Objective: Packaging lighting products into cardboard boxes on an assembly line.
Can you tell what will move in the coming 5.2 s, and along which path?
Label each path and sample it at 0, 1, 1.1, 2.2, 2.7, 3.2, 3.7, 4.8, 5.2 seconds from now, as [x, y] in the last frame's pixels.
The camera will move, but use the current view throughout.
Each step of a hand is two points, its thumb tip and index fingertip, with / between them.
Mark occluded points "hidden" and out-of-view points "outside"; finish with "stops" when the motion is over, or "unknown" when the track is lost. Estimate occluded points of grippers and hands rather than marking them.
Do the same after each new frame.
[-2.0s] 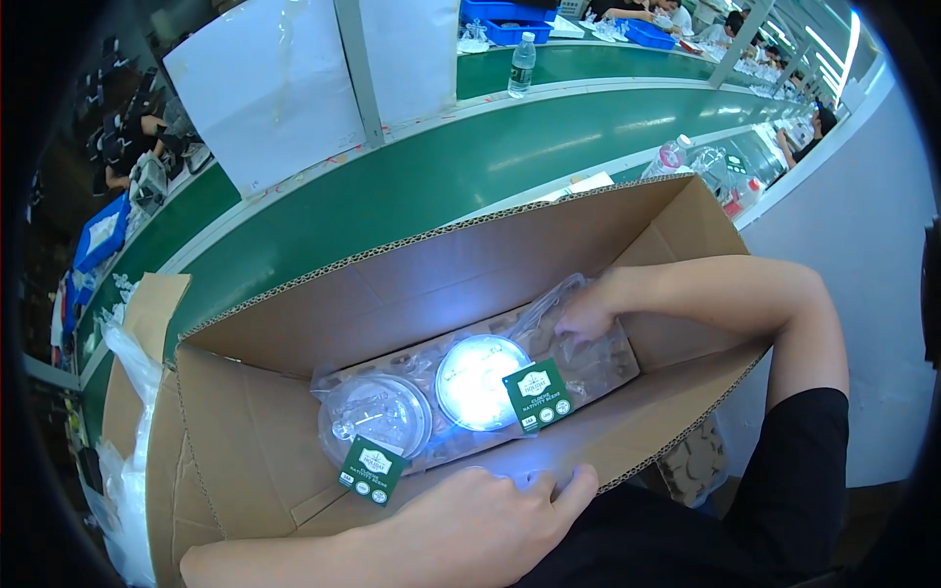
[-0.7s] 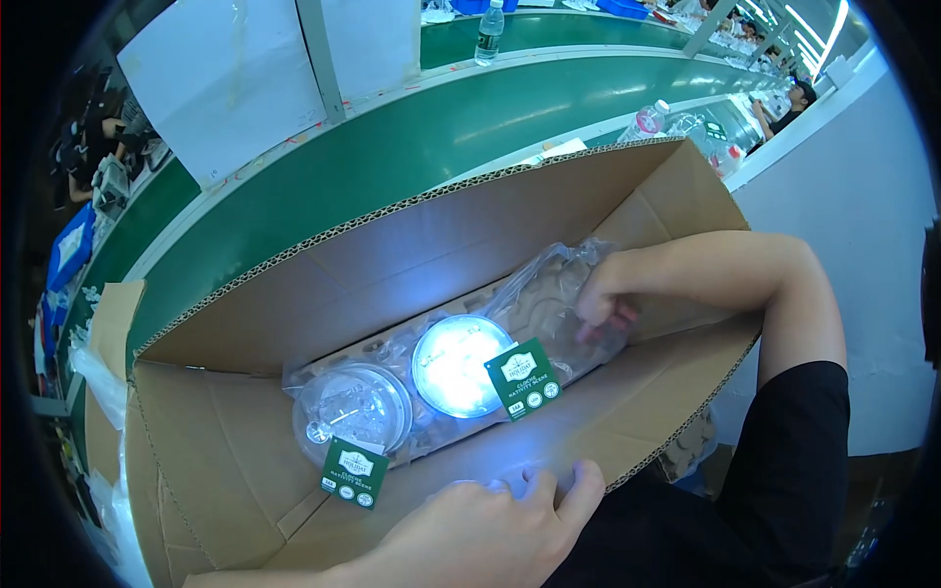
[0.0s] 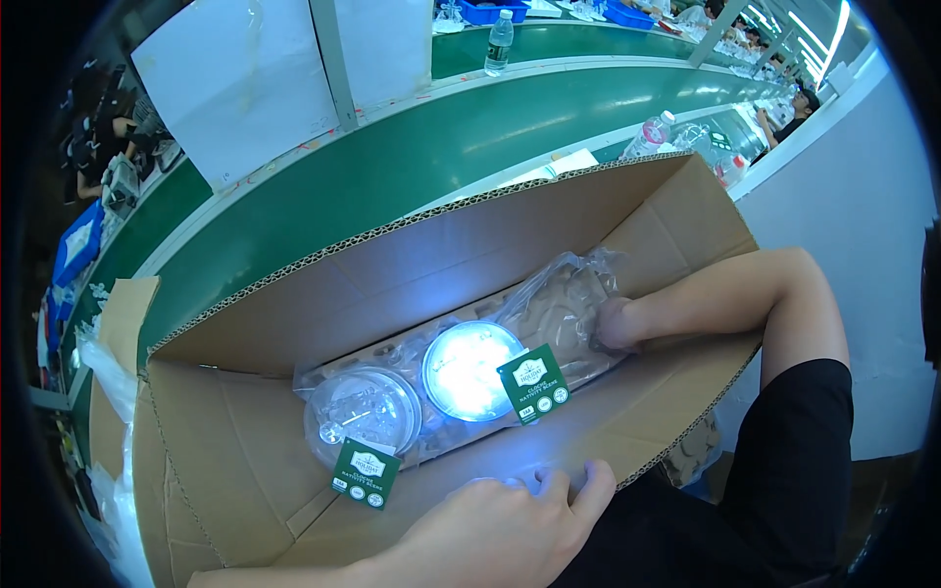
left hand: [554, 520]/[577, 471] [575, 441]/[546, 372] [524, 363]/[519, 294] [390, 292]/[380, 244] [379, 287]/[370, 240] [372, 286]/[364, 240] [369, 283]/[385, 180] [395, 291]/[410, 180] [394, 285]/[414, 182]
right hand: [639, 350]/[624, 336] [560, 225]/[565, 206] [551, 217]/[549, 188] [482, 240]/[493, 205] [470, 233]/[476, 197] [470, 232]/[481, 195] [464, 234]/[396, 178] [518, 275]/[444, 167] [515, 270]/[442, 173]

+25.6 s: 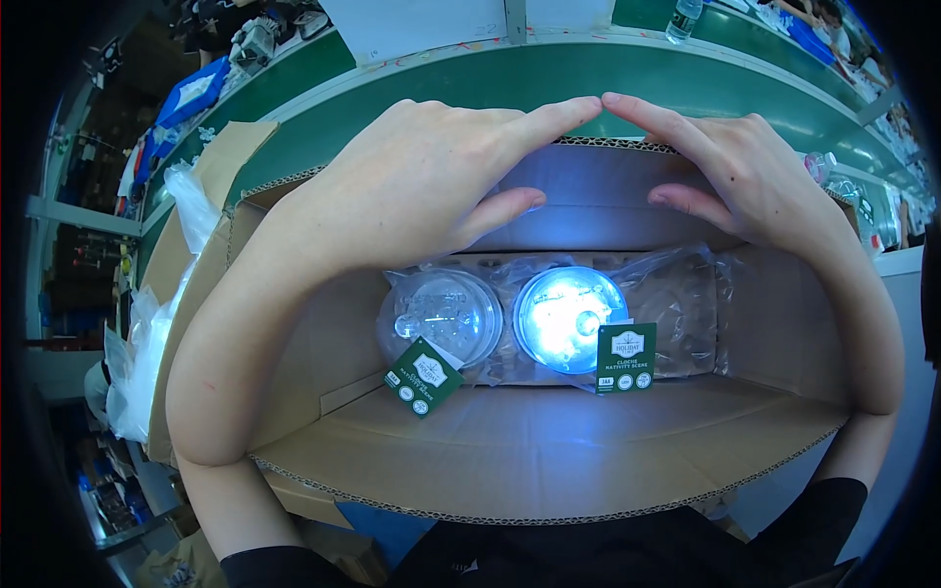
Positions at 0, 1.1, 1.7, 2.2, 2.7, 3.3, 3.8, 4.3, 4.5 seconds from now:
left hand: [522, 195]/[585, 108] [533, 187]/[591, 92] [502, 200]/[576, 78] [485, 202]/[556, 74] [482, 212]/[553, 81] [498, 210]/[570, 102] [499, 217]/[564, 113] [503, 212]/[574, 108] [503, 211]/[573, 108]
right hand: [669, 199]/[612, 99] [671, 194]/[619, 80] [653, 195]/[599, 84] [641, 201]/[594, 87] [636, 204]/[592, 88] [635, 208]/[598, 110] stops

